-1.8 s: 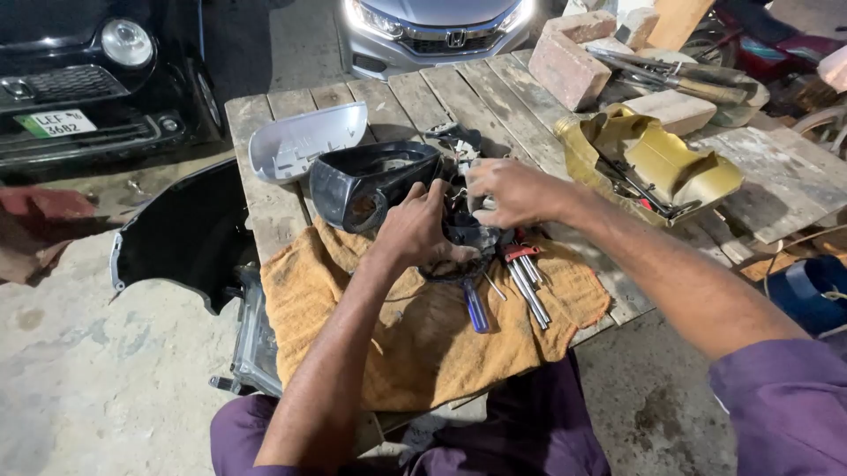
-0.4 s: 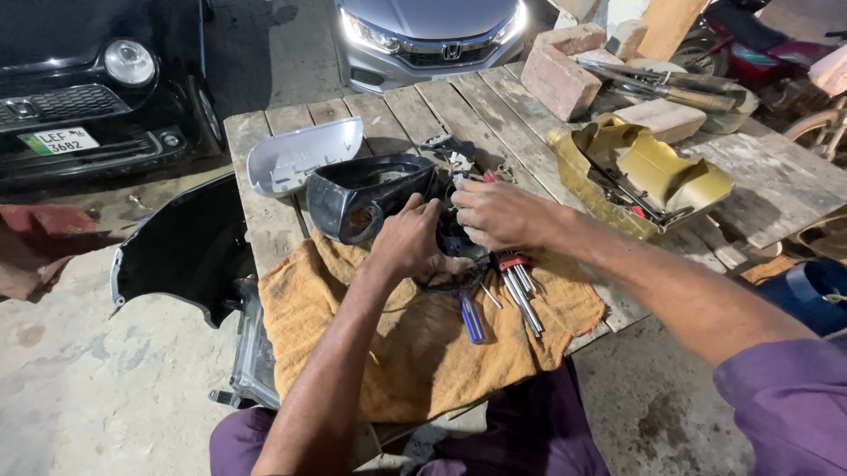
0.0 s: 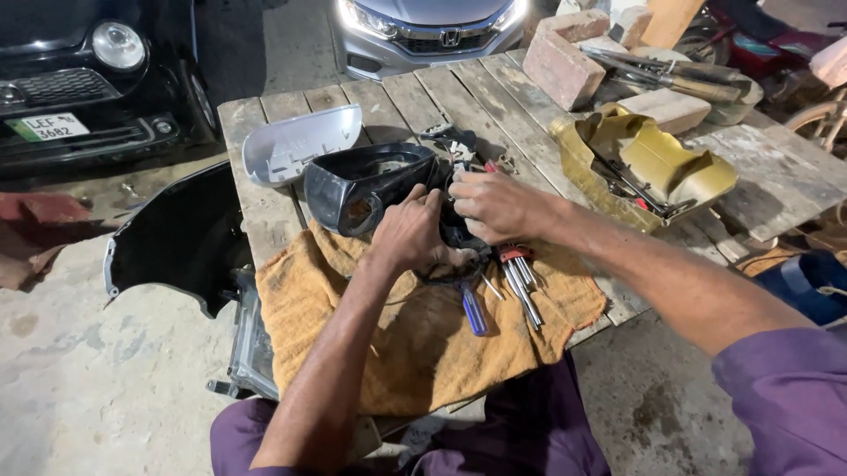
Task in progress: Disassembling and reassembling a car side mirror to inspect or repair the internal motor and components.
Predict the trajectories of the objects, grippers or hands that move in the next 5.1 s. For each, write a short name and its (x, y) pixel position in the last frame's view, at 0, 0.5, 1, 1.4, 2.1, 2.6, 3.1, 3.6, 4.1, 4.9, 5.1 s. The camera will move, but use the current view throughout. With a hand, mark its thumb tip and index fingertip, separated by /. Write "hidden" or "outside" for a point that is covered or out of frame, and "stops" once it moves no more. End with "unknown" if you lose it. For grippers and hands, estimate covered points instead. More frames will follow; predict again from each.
left hand: (470, 267)/(442, 215) (468, 259)/(443, 209) (468, 261)/(444, 210) (468, 260)/(444, 211) (468, 261)/(442, 211) (467, 261)/(444, 212) (476, 212)/(468, 202) (473, 201)/(465, 198) (468, 200)/(460, 202) (445, 200)/(460, 201) (440, 201)/(459, 204)
right hand: (470, 218)/(468, 214) (484, 211)/(475, 203) (477, 211)/(473, 206) (477, 213)/(471, 204) (483, 212)/(470, 201) (482, 212)/(477, 207) (488, 198)/(478, 196) (483, 196)/(473, 190) (479, 195)/(473, 189) (481, 210)/(474, 196) (482, 211)/(475, 203)

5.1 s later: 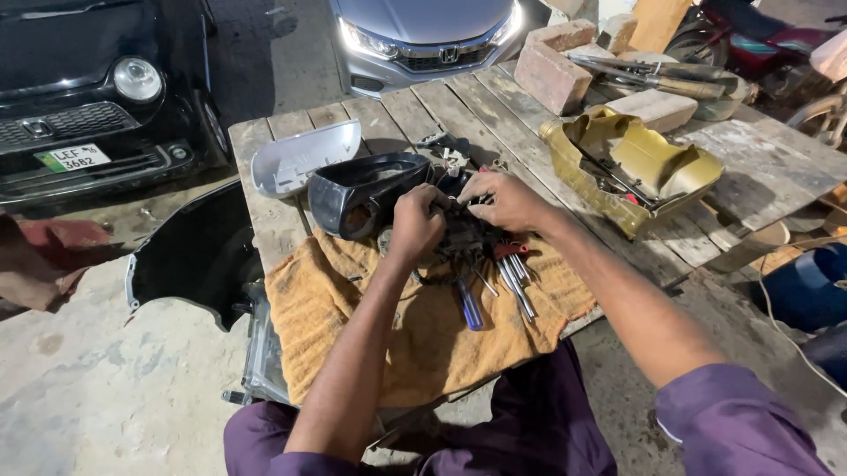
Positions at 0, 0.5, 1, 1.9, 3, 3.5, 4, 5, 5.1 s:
left hand: (430, 203)/(449, 205) (429, 206)/(447, 208) (447, 210)/(456, 204) (444, 211)/(454, 206) (430, 206)/(443, 198) (450, 207)/(453, 202) (453, 209)/(450, 205) (437, 209)/(447, 216) (437, 207)/(446, 216)

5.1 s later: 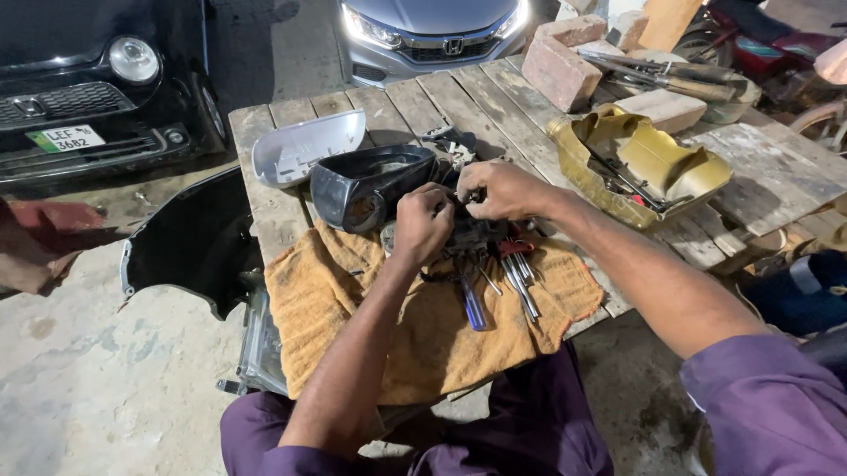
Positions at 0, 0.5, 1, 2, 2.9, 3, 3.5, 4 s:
mirror motor assembly: (467, 229) (468, 231) (470, 230) (458, 230) (451, 234) stops
left hand: (444, 202)/(452, 211) (443, 201)/(452, 212) (448, 202)/(450, 212) (461, 215)/(453, 205) (461, 217)/(449, 196) (463, 216)/(450, 195) (465, 219)/(450, 192) (461, 217)/(448, 200)
right hand: (470, 209)/(465, 198) (474, 209)/(465, 207) (465, 215)/(464, 206) (488, 217)/(486, 219) (475, 211)/(477, 197) (469, 211)/(472, 199) (475, 210)/(471, 196) (455, 219)/(458, 200)

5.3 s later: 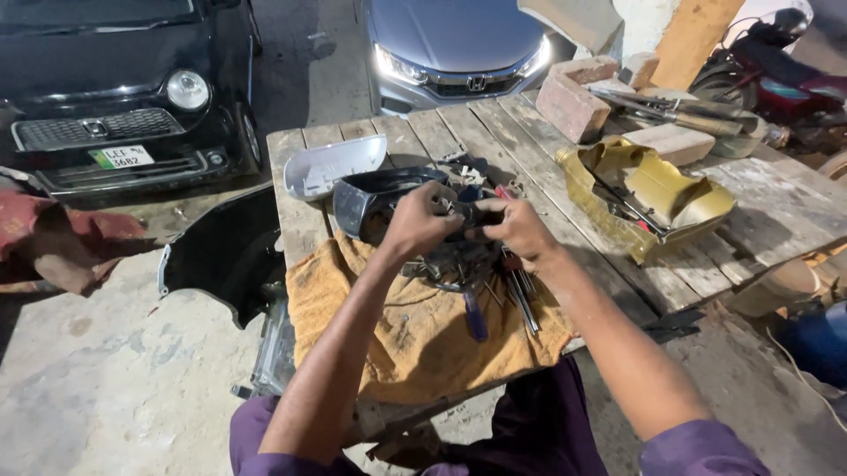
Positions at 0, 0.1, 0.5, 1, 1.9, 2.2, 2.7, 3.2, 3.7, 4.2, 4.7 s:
black mirror housing: (375, 202) (375, 202) (375, 202) (375, 202) (393, 201) (399, 202) (421, 161) (431, 145) (432, 152) (473, 171) (475, 169)
mirror motor assembly: (459, 247) (457, 225) (464, 191) (478, 136) (513, 130) (516, 141) (536, 170) (549, 193) (539, 205) (491, 211) (456, 206)
left hand: (465, 224)/(457, 202) (454, 188)/(449, 174) (446, 156)/(445, 160) (458, 138)/(446, 137) (358, 177)/(343, 182) (355, 180)/(353, 177) (393, 142)/(376, 135) (392, 121)/(380, 118) (404, 135)/(396, 129) (458, 159)/(451, 149) (453, 155)/(450, 146)
right hand: (471, 241)/(463, 212) (478, 211)/(478, 182) (488, 182)/(480, 153) (524, 154)/(522, 144) (546, 144)/(528, 136) (547, 153)/(534, 150) (553, 149)/(517, 155) (552, 172)/(530, 172) (521, 191)/(503, 197) (472, 190)/(458, 193) (464, 177)/(483, 197)

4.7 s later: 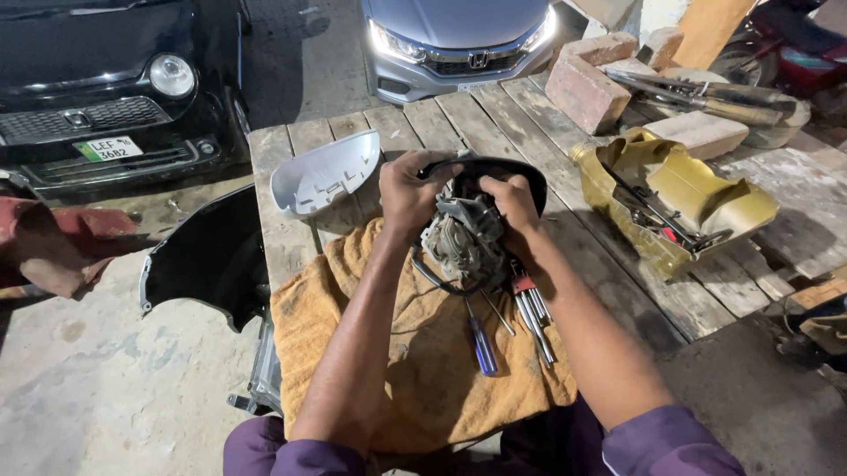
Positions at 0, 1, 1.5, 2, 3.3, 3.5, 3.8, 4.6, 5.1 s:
black mirror housing: (487, 185) (486, 202) (481, 206) (462, 200) (440, 179) (444, 179) (455, 183) (423, 170) (448, 188)
mirror motor assembly: (466, 238) (429, 307) (453, 297) (515, 215) (475, 246) stops
black cable with white connector: (430, 276) (430, 276) (430, 276) (430, 276) (430, 276) (430, 250) (443, 228) (448, 225) (450, 163)
left hand: (458, 160)/(454, 150) (456, 177)/(458, 160) (463, 205)/(450, 172) (471, 185)/(448, 162) (427, 140)/(404, 142) (422, 139)/(402, 134) (431, 141)/(412, 134) (411, 140)/(379, 129) (419, 185)/(417, 147)
right hand: (471, 182)/(493, 206) (449, 244)/(460, 222) (448, 312)/(451, 254) (512, 204)/(542, 190) (497, 213)/(493, 217) (417, 287)/(423, 270) (438, 287)/(429, 262) (490, 214)/(463, 219) (490, 159)/(475, 151)

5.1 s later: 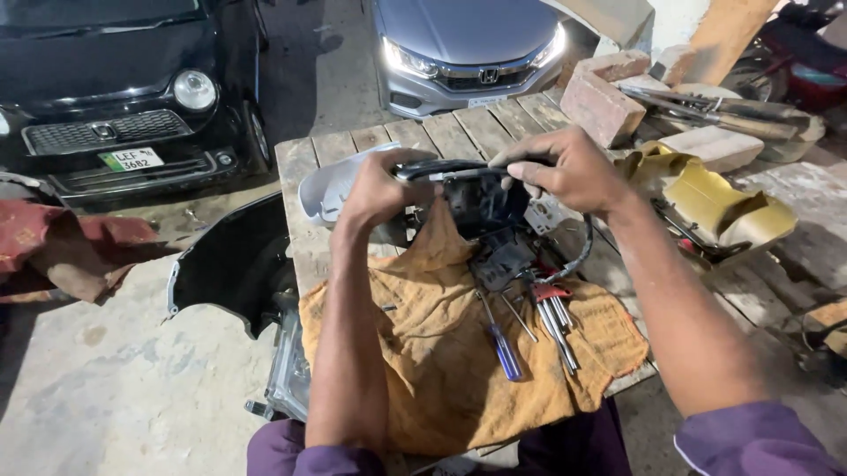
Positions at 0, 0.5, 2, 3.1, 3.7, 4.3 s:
black mirror housing: (470, 198) (452, 200) (436, 160) (470, 161) (481, 173) (477, 169)
black cable with white connector: (487, 172) (487, 183) (464, 182) (479, 200) (451, 229) (424, 230)
left hand: (442, 195)/(440, 160) (426, 175)/(418, 158) (389, 137)/(381, 124) (424, 137)/(417, 131) (460, 148)/(442, 139) (431, 139)/(425, 131)
right hand: (511, 171)/(496, 163) (489, 187)/(485, 177) (467, 186)/(466, 178) (514, 208)/(528, 187) (489, 188)/(487, 194) (595, 123)/(591, 139)

